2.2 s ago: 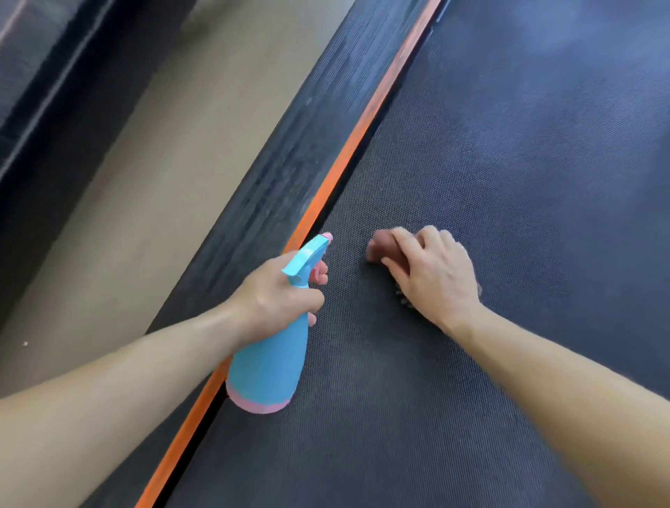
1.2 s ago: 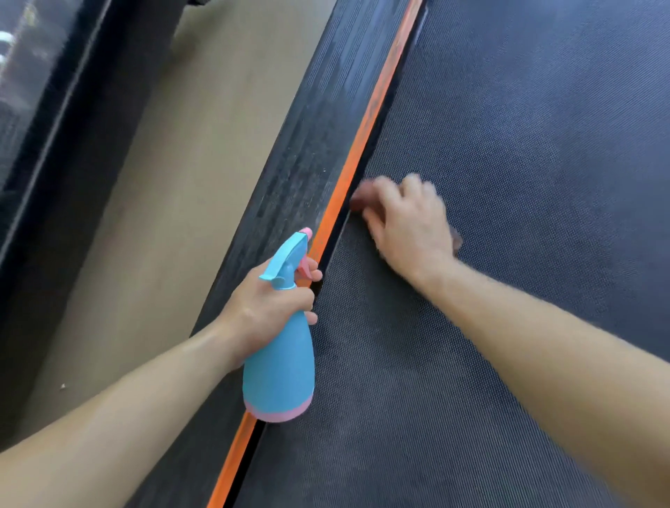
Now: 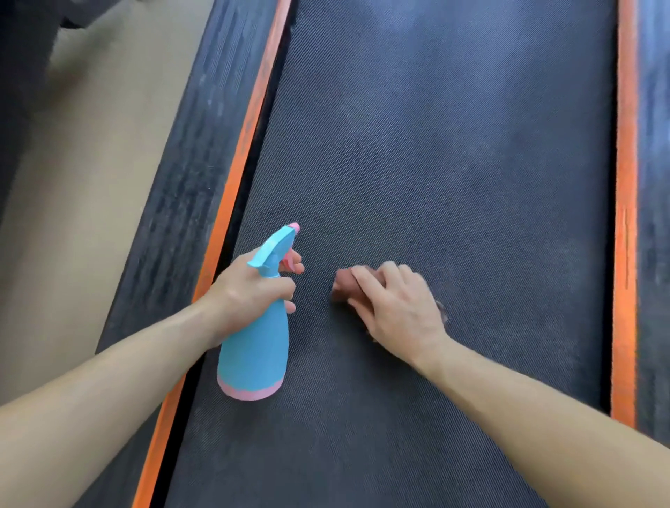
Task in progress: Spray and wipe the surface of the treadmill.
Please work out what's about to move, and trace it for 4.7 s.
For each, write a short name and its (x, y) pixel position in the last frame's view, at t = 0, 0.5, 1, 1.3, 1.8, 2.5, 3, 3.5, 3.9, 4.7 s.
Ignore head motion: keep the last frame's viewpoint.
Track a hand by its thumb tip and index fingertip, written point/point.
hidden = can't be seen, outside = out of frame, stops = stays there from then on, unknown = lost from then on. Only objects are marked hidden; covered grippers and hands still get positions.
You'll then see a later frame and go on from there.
blue spray bottle with pink base: (260, 330) (235, 348) (236, 358) (213, 363) (172, 390) (180, 382) (223, 369) (342, 389) (379, 409) (342, 412)
brown cleaning cloth: (366, 292) (378, 227) (381, 137) (313, 266) (275, 269) (304, 243) (347, 278) (423, 356) (505, 443) (525, 372)
left hand: (290, 291)/(308, 247) (269, 306)/(282, 251) (265, 311)/(282, 255) (248, 317)/(264, 264) (195, 341)/(212, 272) (208, 332)/(225, 264) (259, 319)/(283, 269) (396, 357)/(408, 316) (440, 390)/(454, 350) (397, 400)/(420, 386)
right hand: (352, 296)/(361, 270) (365, 233)/(379, 212) (364, 126)/(383, 115) (295, 275)/(301, 254) (259, 275)/(265, 252) (291, 239)/(297, 218) (340, 271)/(353, 254) (417, 349)/(437, 329) (486, 452)/(520, 421) (494, 355)/(537, 340)

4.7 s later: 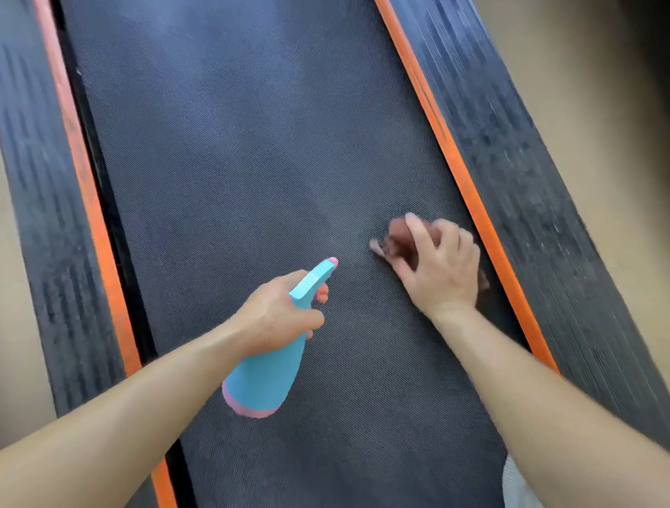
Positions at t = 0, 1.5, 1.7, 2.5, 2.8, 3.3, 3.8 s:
blue spray bottle with pink base: (274, 358) (236, 311) (227, 321) (274, 287) (281, 274) (278, 279) (257, 295)
brown cleaning cloth: (419, 246) (341, 240) (334, 159) (403, 233) (416, 196) (432, 191) (407, 132)
left hand: (316, 324)/(330, 303) (263, 266)/(270, 240) (256, 276)/(263, 247) (307, 242)/(311, 213) (306, 231)/(314, 209) (304, 238)/(316, 208) (286, 254)/(293, 227)
right hand: (390, 247)/(415, 217) (307, 240)/(325, 222) (303, 153)/(324, 136) (392, 227)/(411, 224) (396, 178)/(409, 178) (419, 174)/(432, 179) (396, 119)/(408, 117)

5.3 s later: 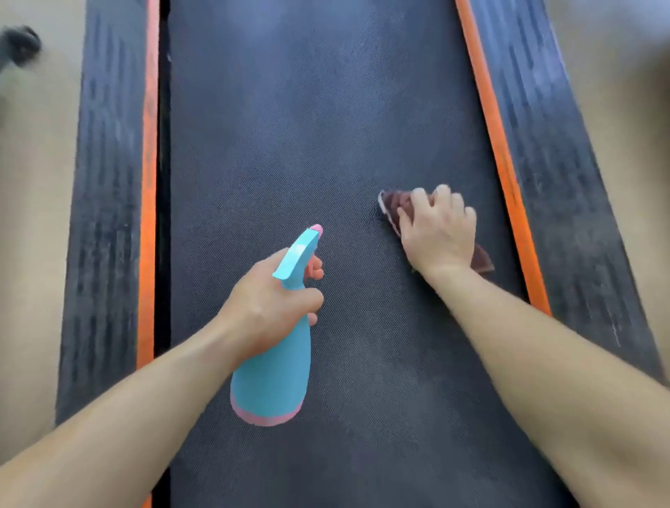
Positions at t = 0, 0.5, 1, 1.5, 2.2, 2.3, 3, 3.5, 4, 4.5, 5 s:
blue spray bottle with pink base: (280, 348) (216, 376) (260, 354) (352, 321) (318, 335) (335, 331) (374, 311) (373, 406) (329, 506) (362, 476) (349, 496)
brown cleaning cloth: (427, 225) (372, 252) (392, 303) (455, 348) (484, 264) (489, 317) (475, 406) (474, 421) (476, 399) (486, 395) (490, 411)
left hand: (320, 304)/(330, 269) (252, 326)/(263, 289) (301, 311)/(311, 276) (393, 288)/(403, 261) (361, 297)/(376, 261) (373, 297)/(386, 266) (433, 285)/(443, 255) (428, 386)/(446, 359) (382, 484)/(412, 431) (405, 444)/(445, 424) (398, 464)/(442, 417)
right hand: (403, 209)/(420, 200) (348, 238)/(364, 230) (367, 291)/(384, 289) (438, 357)/(457, 331) (470, 269)/(491, 253) (478, 323)/(499, 304) (458, 404)/(477, 386) (455, 418)/(476, 400) (457, 390)/(479, 375) (468, 385)/(491, 372) (472, 405)/(498, 391)

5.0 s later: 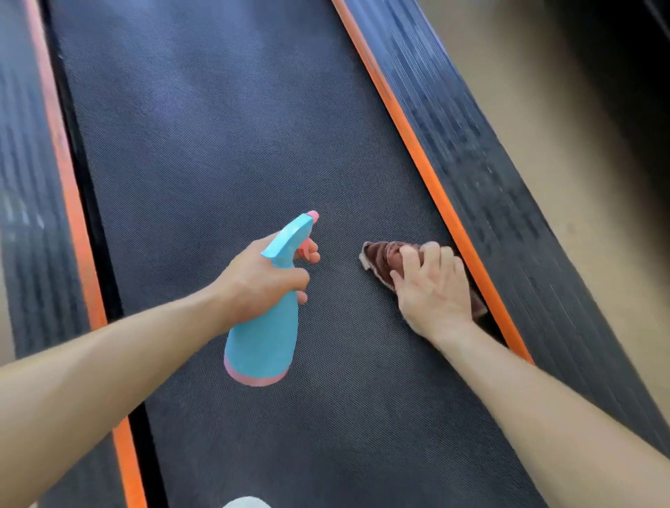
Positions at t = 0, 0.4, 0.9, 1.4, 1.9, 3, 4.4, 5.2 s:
blue spray bottle with pink base: (269, 317) (257, 331) (269, 319) (261, 337) (239, 331) (180, 403) (114, 444) (72, 494)
brown cleaning cloth: (414, 273) (421, 253) (407, 243) (384, 242) (343, 242) (313, 292) (244, 249) (245, 375)
left hand: (306, 285)/(332, 240) (295, 297)/(320, 250) (307, 289)/(321, 253) (299, 306)/(316, 269) (272, 296)/(285, 273) (220, 359)/(244, 316) (147, 393)/(168, 348) (97, 441)/(134, 386)
right hand: (399, 274)/(415, 255) (409, 255)/(426, 237) (392, 244)/(406, 229) (366, 237)/(383, 225) (325, 236)/(339, 225) (294, 293)/(307, 278) (224, 249)/(238, 232) (226, 389)/(233, 365)

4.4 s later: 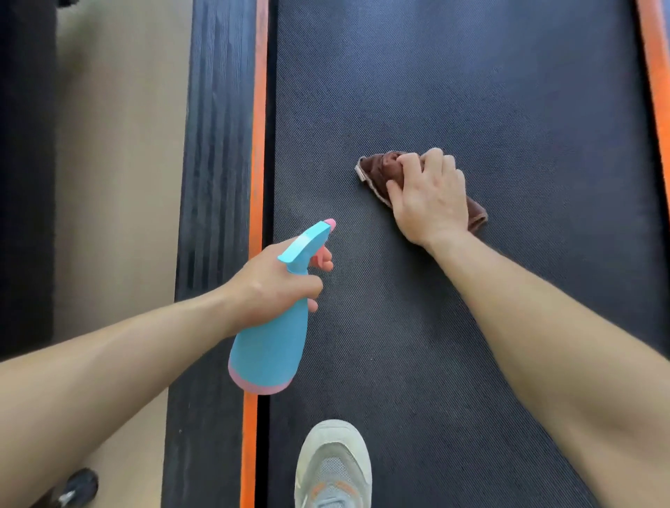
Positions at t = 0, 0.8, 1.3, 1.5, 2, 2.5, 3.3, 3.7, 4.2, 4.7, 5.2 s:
blue spray bottle with pink base: (277, 326) (237, 354) (219, 388) (225, 392) (203, 407) (206, 402) (201, 411) (209, 412) (212, 412) (197, 427) (185, 395)
brown cleaning cloth: (410, 189) (376, 312) (354, 283) (350, 307) (336, 313) (317, 240) (323, 329) (317, 275) (370, 335) (332, 212) (327, 324)
left hand: (316, 292)/(336, 258) (271, 318)/(295, 281) (252, 348)/(276, 303) (257, 351)/(283, 308) (236, 363)/(262, 319) (229, 358)/(248, 322) (232, 362)/(250, 323) (239, 362)/(253, 334) (244, 363)/(256, 339) (224, 382)/(245, 340) (205, 351)/(224, 309)
right hand: (392, 180)/(410, 168) (355, 317)/(363, 297) (336, 286)/(347, 270) (328, 313)/(336, 296) (316, 321)/(324, 304) (298, 244)/(310, 232) (305, 339)/(312, 324) (293, 277)/(303, 262) (355, 353)/(358, 317) (311, 210)/(313, 182) (303, 343)/(305, 321)

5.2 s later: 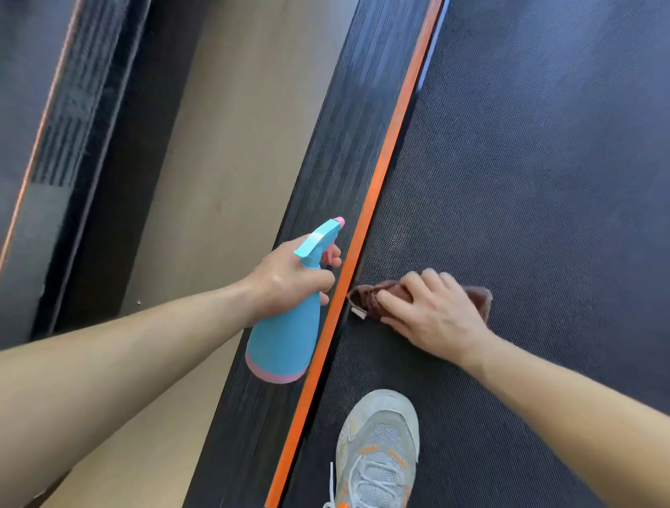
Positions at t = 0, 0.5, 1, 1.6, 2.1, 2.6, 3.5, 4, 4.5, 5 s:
blue spray bottle with pink base: (291, 317) (291, 333) (305, 323) (307, 318) (307, 313) (306, 303) (295, 312) (319, 296) (321, 289) (318, 289)
brown cleaning cloth: (415, 302) (411, 297) (418, 276) (420, 255) (402, 276) (407, 207) (405, 272) (426, 271) (468, 227) (447, 280)
left hand: (326, 283)/(338, 253) (330, 298)/(343, 267) (346, 286)/(365, 263) (345, 281)/(358, 263) (342, 276)/(360, 252) (337, 267)/(353, 241) (331, 278)/(340, 247) (352, 262)/(368, 234) (353, 253)/(370, 223) (356, 255)/(370, 221)
right hand: (386, 312)/(392, 291) (379, 294)/(392, 288) (386, 269)/(400, 263) (397, 254)/(420, 220) (390, 301)/(392, 260) (395, 191)/(418, 170) (388, 272)/(410, 247) (419, 311)/(439, 273) (489, 250)/(498, 219) (416, 306)/(424, 266)

